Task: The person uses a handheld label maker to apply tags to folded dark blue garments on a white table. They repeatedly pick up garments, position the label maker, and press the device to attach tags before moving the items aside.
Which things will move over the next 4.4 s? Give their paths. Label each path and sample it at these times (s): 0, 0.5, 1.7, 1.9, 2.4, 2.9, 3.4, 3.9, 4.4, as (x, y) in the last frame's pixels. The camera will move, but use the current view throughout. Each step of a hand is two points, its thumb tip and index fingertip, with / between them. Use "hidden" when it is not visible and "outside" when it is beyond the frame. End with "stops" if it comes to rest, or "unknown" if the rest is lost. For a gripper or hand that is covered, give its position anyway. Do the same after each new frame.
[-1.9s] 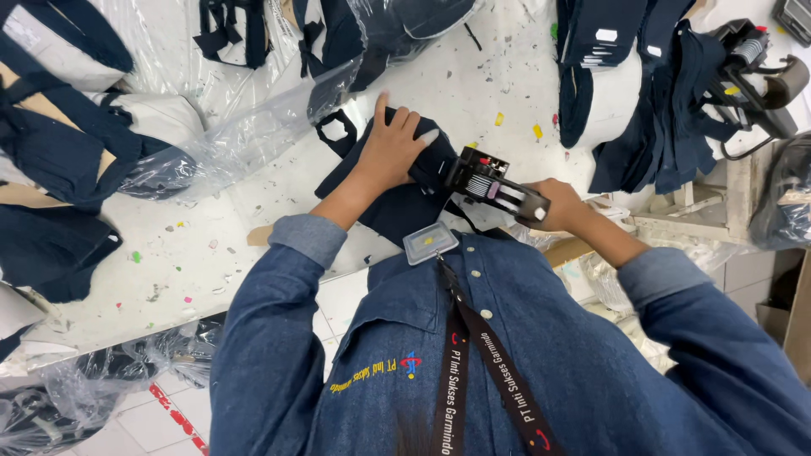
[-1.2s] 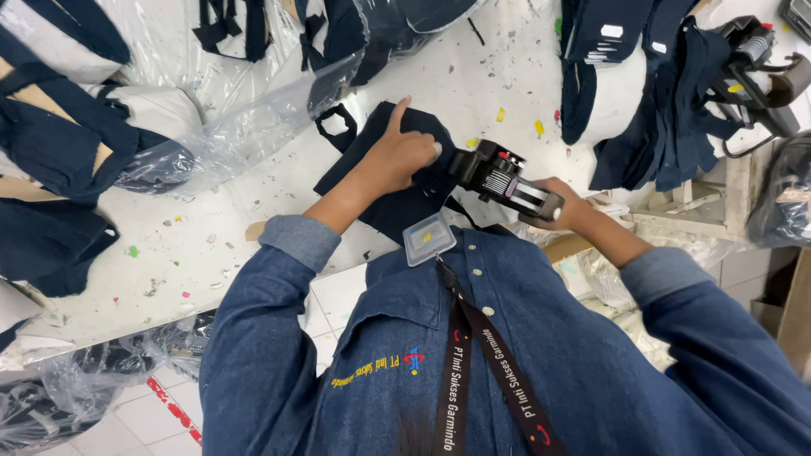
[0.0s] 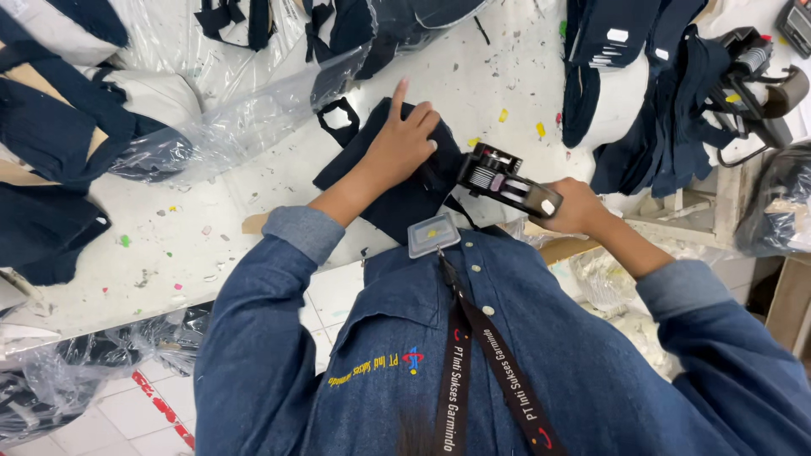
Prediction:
left hand: (417, 159)/(435, 142) (410, 169)/(432, 142) (415, 157)/(434, 145) (424, 158)/(439, 146) (422, 160)/(437, 139) (416, 164)/(433, 145) (408, 168)/(430, 143) (409, 168)/(438, 142) (403, 189)/(407, 194)
right hand: (526, 224)/(537, 208) (522, 221)/(534, 208) (519, 217)/(521, 201) (530, 218)/(540, 209) (532, 216)/(540, 202) (528, 215)/(540, 202) (525, 214)/(539, 201) (521, 215)/(530, 202) (540, 212)/(549, 199)

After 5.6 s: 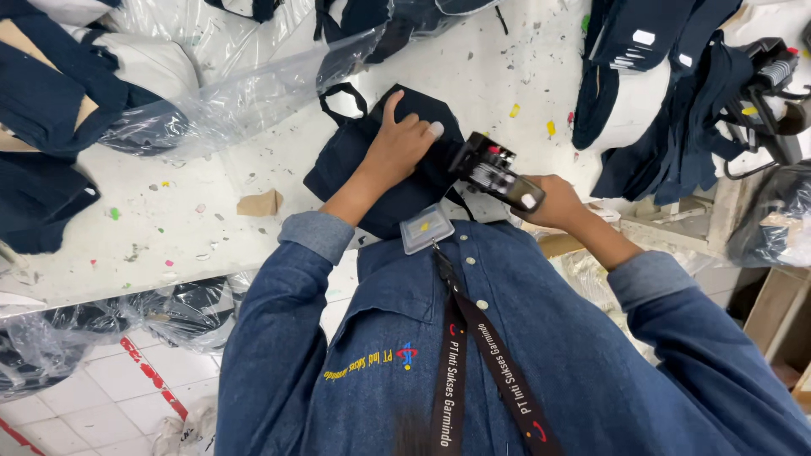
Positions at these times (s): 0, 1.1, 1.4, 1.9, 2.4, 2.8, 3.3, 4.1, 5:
black handheld label gun: (495, 174) (508, 177) (508, 174) (508, 174) (504, 171) (498, 163) (496, 163) (510, 177) (513, 175)
left hand: (423, 140)/(424, 145) (426, 140)/(425, 138) (428, 148)/(436, 136) (424, 158)/(437, 139) (428, 153)/(434, 136) (418, 164)/(429, 139) (423, 162)/(432, 142) (421, 146)/(429, 140) (425, 160)/(434, 149)
right hand: (517, 217)/(533, 205) (526, 216)/(546, 205) (526, 213)/(544, 200) (528, 210)/(550, 199) (525, 210)/(544, 198) (517, 206)/(535, 193) (515, 207)/(533, 193) (534, 215)/(549, 201) (534, 217)/(550, 204)

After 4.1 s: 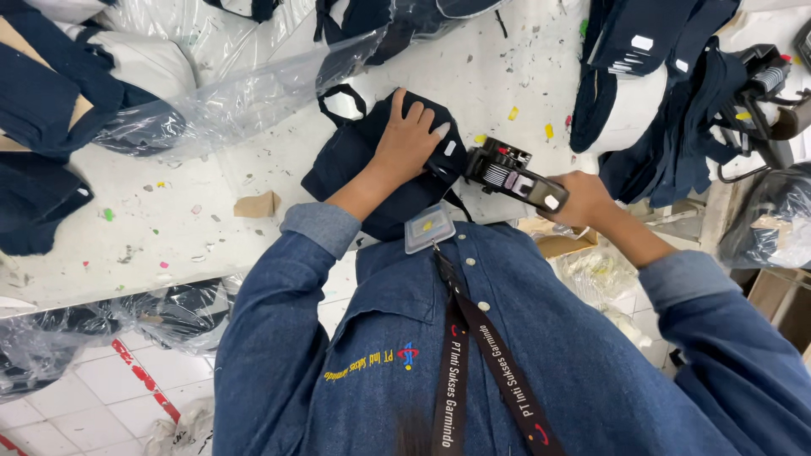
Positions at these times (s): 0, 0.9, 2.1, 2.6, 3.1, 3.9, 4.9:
black handheld label gun: (512, 176) (515, 174) (496, 177) (507, 167) (517, 151) (493, 156) (513, 155)
left hand: (423, 144)/(432, 138) (427, 158)/(437, 147) (416, 145)/(425, 140) (423, 132)/(425, 137) (421, 141)/(425, 129) (414, 148)/(423, 124) (412, 141)/(414, 135)
right hand: (535, 214)/(551, 200) (535, 217)/(552, 204) (525, 210)/(539, 197) (520, 201)/(535, 187) (539, 195)/(557, 185) (526, 193)/(534, 181) (539, 193)/(555, 180)

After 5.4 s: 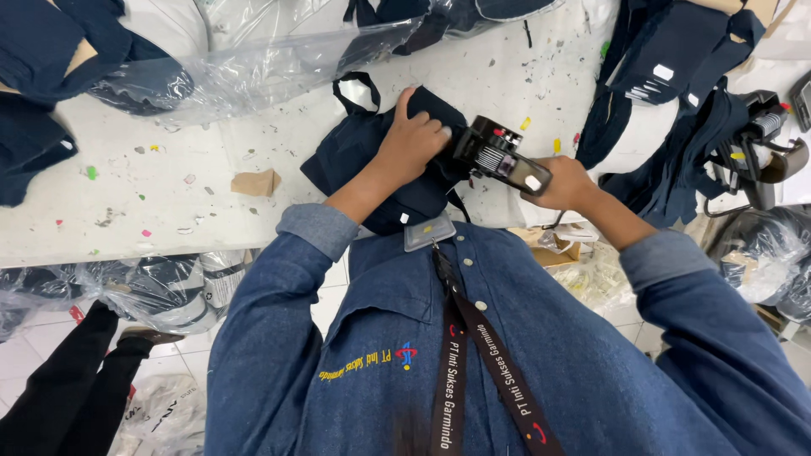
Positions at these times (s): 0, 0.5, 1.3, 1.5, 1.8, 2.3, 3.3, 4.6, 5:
black handheld label gun: (502, 156) (517, 162) (530, 164) (511, 155) (528, 167) (530, 172) (584, 227) (472, 285) (491, 282)
stack of navy fabric pieces: (387, 160) (389, 162) (392, 159) (391, 159) (393, 159) (394, 160) (407, 251) stops
left hand: (425, 150)/(434, 137) (424, 128)/(431, 125) (430, 119)/(433, 124) (430, 136)/(433, 136) (435, 126)/(431, 133) (428, 130)/(429, 133) (594, 314)/(609, 250) (479, 434)/(449, 352) (500, 420)/(484, 354)
right hand: (522, 196)/(541, 187) (540, 198)/(558, 187) (556, 203)/(572, 193) (530, 193)/(545, 183) (553, 207)/(571, 199) (554, 209)/(571, 201) (682, 321)/(663, 269) (559, 376)/(543, 379) (585, 369)/(553, 364)

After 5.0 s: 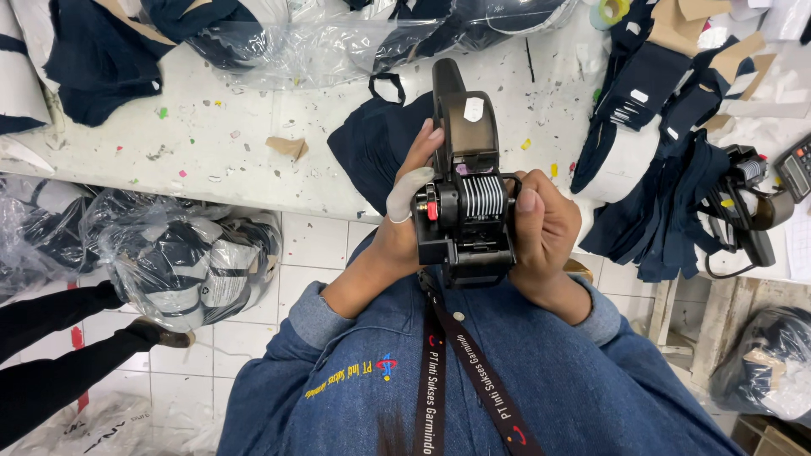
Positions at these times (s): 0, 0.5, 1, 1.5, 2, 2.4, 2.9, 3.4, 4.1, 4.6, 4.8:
black handheld label gun: (468, 185) (498, 187) (528, 192) (548, 148) (544, 137) (539, 132) (548, 138) stops
stack of navy fabric pieces: (373, 144) (373, 144) (373, 144) (413, 144) (404, 148) (401, 140) (426, 143) (425, 148) (427, 157) (421, 135) (418, 141)
navy fabric tie strip: (387, 86) (387, 86) (387, 86) (387, 86) (387, 86) (387, 86) (387, 86) (387, 86) (380, 119) (450, 184) (362, 99)
left hand: (448, 221)/(443, 163) (496, 239)/(476, 165) (521, 241)/(520, 164) (395, 159)/(343, 133) (367, 147)/(345, 150) (393, 136)/(383, 105) (435, 149)/(410, 107) (407, 133)/(380, 116) (368, 113)/(368, 117) (437, 148)/(449, 140) (396, 141)/(405, 122)
right hand: (529, 195)/(507, 217) (551, 201)/(532, 201) (574, 221)/(557, 204) (537, 179)/(576, 169) (555, 149)/(558, 130) (523, 143)/(534, 136) (449, 163)/(484, 157) (452, 152)/(472, 152) (484, 229)/(490, 238) (420, 159)/(427, 126) (416, 143)/(409, 129)

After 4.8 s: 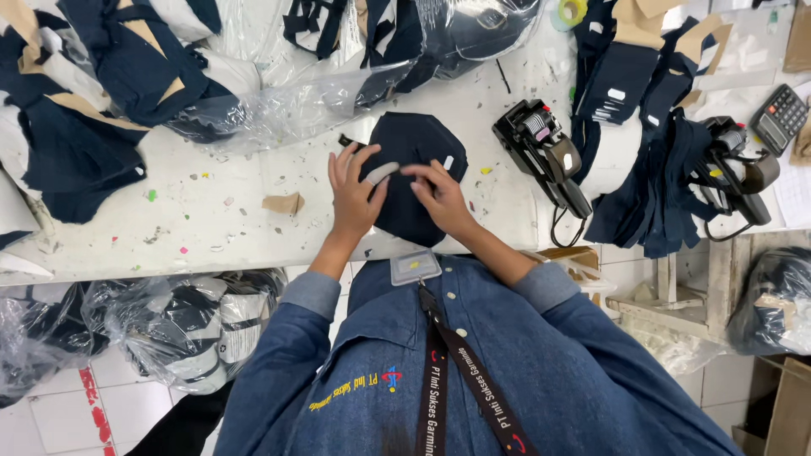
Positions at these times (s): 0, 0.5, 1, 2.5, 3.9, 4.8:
navy fabric tie strip: (351, 143) (350, 145) (405, 205) (439, 181) (452, 177) (482, 172)
left hand: (395, 181)/(401, 162) (347, 147)/(340, 152) (410, 204)/(374, 175) (430, 205)/(421, 208) (429, 164)/(426, 167) (416, 132)/(412, 119)
right hand: (414, 178)/(405, 166) (393, 183)/(388, 156) (400, 176)/(402, 204) (444, 158)/(434, 171) (458, 166)/(443, 153) (471, 172)/(468, 200)

